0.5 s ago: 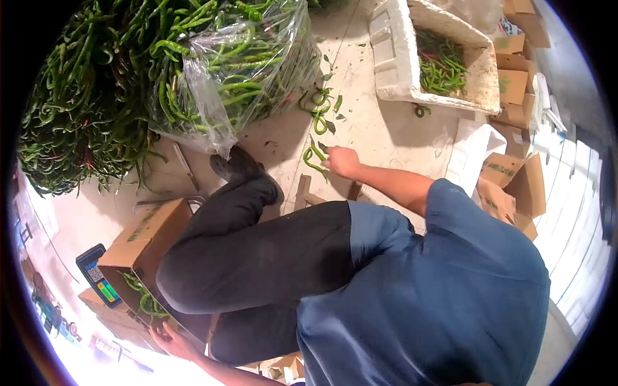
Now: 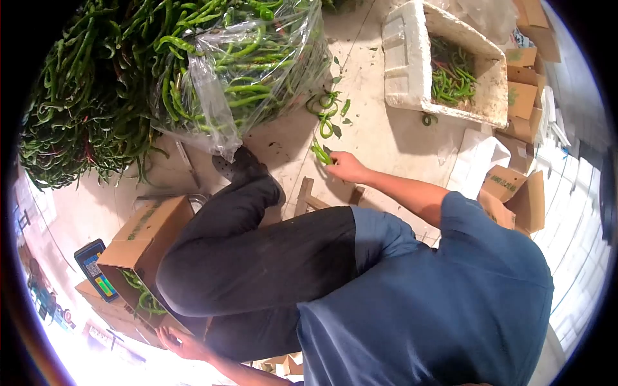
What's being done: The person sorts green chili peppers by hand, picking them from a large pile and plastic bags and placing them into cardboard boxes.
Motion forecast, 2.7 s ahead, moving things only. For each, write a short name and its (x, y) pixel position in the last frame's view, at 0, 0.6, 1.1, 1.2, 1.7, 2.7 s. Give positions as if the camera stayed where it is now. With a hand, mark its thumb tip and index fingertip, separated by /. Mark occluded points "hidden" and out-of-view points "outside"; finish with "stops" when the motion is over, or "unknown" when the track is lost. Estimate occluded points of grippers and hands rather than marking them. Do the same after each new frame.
bunch of long green chili peppers: (322, 153) (376, 126) (463, 77) hidden hidden hidden
bunch of curled green chili peppers: (326, 123) (326, 123) (326, 123) (326, 123) (332, 121) (336, 102)
left hand: (167, 330)/(160, 327) (165, 323)/(156, 319) (167, 322)/(159, 319) (170, 325)/(162, 321) (169, 325)/(163, 321) (166, 316)/(160, 312)
right hand: (326, 168)/(329, 167) (386, 134)/(371, 132) (472, 80)/(480, 77) (472, 83)/(480, 78) (349, 129)/(347, 126) (339, 118)/(338, 112)

